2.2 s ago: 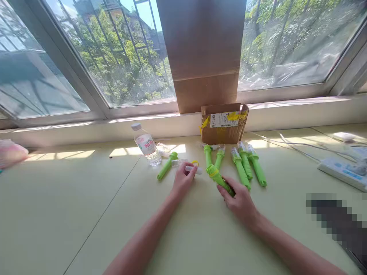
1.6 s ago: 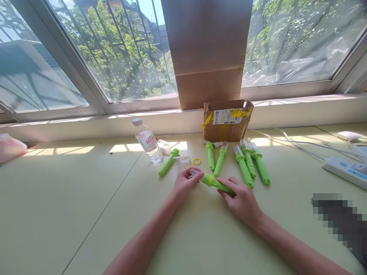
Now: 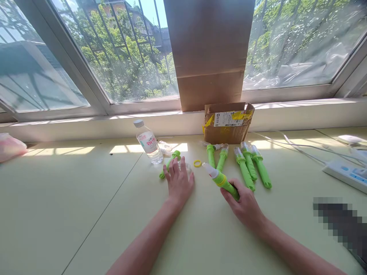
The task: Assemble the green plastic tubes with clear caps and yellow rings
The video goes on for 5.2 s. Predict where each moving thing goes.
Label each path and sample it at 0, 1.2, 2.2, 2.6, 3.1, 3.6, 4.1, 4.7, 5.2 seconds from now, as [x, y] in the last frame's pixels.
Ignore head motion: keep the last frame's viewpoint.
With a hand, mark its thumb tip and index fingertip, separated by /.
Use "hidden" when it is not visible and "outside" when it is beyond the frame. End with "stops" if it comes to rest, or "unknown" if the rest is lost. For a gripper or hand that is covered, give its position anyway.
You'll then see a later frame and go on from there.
green plastic tube: [227, 186] [222, 188] [221, 191] [221, 189] [220, 189] [219, 190] [219, 190] [219, 189] [221, 187]
white plastic tip insert: [209, 170] [201, 176] hidden hidden hidden hidden hidden hidden hidden
clear plastic cap: [185, 165] [180, 166] [193, 179] [195, 176] [195, 176] [196, 176] [196, 177] [196, 178] [199, 175]
left hand: [190, 172]/[184, 158] [182, 164]/[170, 157] [201, 173]/[194, 171] [201, 172]/[194, 169] [198, 169]/[194, 168] [200, 172]/[196, 167] [197, 169]/[196, 168] [200, 173]/[195, 166] [201, 173]/[203, 174]
right hand: [223, 190]/[226, 191] [223, 192]/[222, 191] [222, 194]/[217, 186] [223, 193]/[220, 187] [222, 194]/[221, 190] [222, 195]/[221, 192] [222, 194]/[221, 189] stops

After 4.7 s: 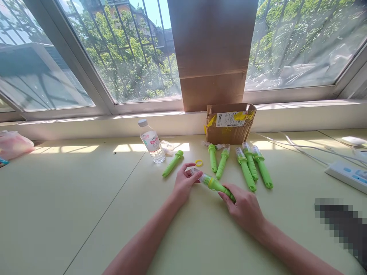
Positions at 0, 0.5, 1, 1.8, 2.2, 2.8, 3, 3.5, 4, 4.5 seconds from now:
left hand: [203, 172]/[197, 165] [203, 172]/[205, 174] [204, 173]/[205, 171] [204, 173]/[206, 175] stops
right hand: [224, 193]/[222, 188] [227, 191]/[223, 185] [227, 190]/[224, 182] [226, 192]/[220, 184] [226, 190]/[223, 181] [225, 193]/[219, 183] [225, 193]/[219, 182] [225, 192]/[220, 180] [223, 192]/[216, 182] [225, 191]/[220, 181]

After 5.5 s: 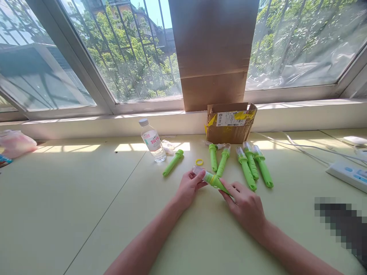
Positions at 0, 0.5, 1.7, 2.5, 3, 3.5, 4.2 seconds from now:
right hand: [225, 190]/[221, 180] [222, 191]/[214, 188] [224, 190]/[221, 181] [222, 190]/[214, 183] [225, 191]/[221, 182] [227, 189]/[222, 179] [224, 193]/[219, 183]

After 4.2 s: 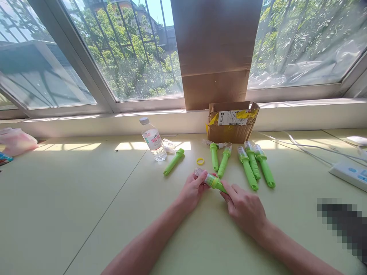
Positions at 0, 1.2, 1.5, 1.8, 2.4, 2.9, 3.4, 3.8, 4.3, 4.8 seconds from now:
green plastic tube: [222, 188] [222, 188] [222, 190] [223, 190] [217, 196] [217, 196] [221, 202] [226, 188] [236, 179] [235, 178]
clear plastic cap: [202, 176] [202, 177] [202, 177] [202, 175] [202, 180] [205, 176] [209, 177] [214, 159] [237, 158] [230, 159]
left hand: [208, 171]/[213, 176] [207, 172]/[209, 175] [208, 172]/[210, 176] [207, 173]/[207, 172] [204, 157]/[200, 170] [209, 154]/[206, 168] [213, 152]/[210, 170] [198, 157]/[198, 166] [206, 169]/[207, 169] [206, 171]/[205, 169]
right hand: [225, 193]/[220, 183] [226, 193]/[219, 180] [222, 193]/[215, 184] [222, 190]/[214, 186] [213, 201]/[220, 207] [211, 204]/[221, 209] [210, 211]/[225, 218] [222, 201]/[219, 180] [229, 188]/[229, 173] [228, 184]/[232, 170]

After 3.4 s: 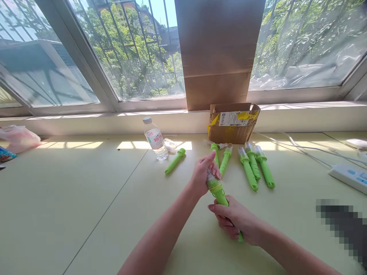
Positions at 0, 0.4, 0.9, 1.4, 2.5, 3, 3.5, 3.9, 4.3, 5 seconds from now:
green plastic tube: [222, 201] [227, 188] [237, 179] [236, 177] [233, 171] [236, 166] [232, 166] stops
clear plastic cap: [210, 176] [216, 159] [238, 158] [231, 160] [232, 155] [233, 150] stops
yellow ring: [203, 161] [203, 161] [202, 160] [200, 161] [197, 162] [192, 161] stops
green plastic tube: [216, 154] [216, 154] [216, 154] [216, 154] [216, 154] [216, 154] [216, 154] [215, 156] [213, 157] [209, 160]
left hand: [215, 152]/[211, 169] [199, 157]/[199, 166] [207, 169]/[208, 169] [207, 170]/[206, 169] [204, 169]/[203, 168] [206, 170]/[206, 163] [211, 174]/[213, 168] [213, 175]/[218, 167] [211, 173]/[209, 171] [209, 171]/[204, 177]
right hand: [211, 209]/[225, 217] [223, 200]/[220, 180] [230, 188]/[230, 173] [229, 184]/[233, 170] [230, 182]/[229, 173] [230, 186]/[235, 171] [228, 188]/[233, 171] [227, 192]/[225, 179] [226, 194]/[223, 180] [226, 194]/[221, 182]

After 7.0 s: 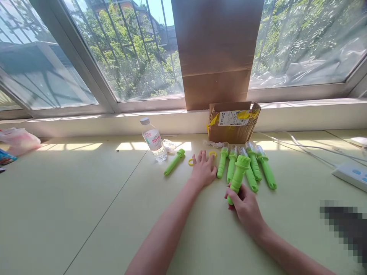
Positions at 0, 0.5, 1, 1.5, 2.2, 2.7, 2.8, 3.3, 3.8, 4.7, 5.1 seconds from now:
green plastic tube: [238, 179] [237, 180] [231, 179] [222, 181] stops
yellow ring: [212, 154] [207, 158] [204, 165] [200, 165] [204, 169] [206, 169] stops
left hand: [215, 167]/[214, 157] [210, 166]/[210, 166] [202, 171]/[205, 173] [200, 169]/[199, 166] [203, 176]/[207, 167] [209, 173]/[208, 169] [209, 172]/[208, 169] [210, 173]/[207, 170] [212, 173]/[206, 171] [214, 175]/[208, 172] [213, 175]/[205, 170]
right hand: [227, 188]/[226, 190] [226, 188]/[226, 190] [225, 191]/[224, 193] [232, 192]/[226, 186] [235, 192]/[226, 181] [236, 192]/[225, 181] [235, 192]/[225, 181] [232, 191]/[226, 182] [229, 190]/[224, 182] stops

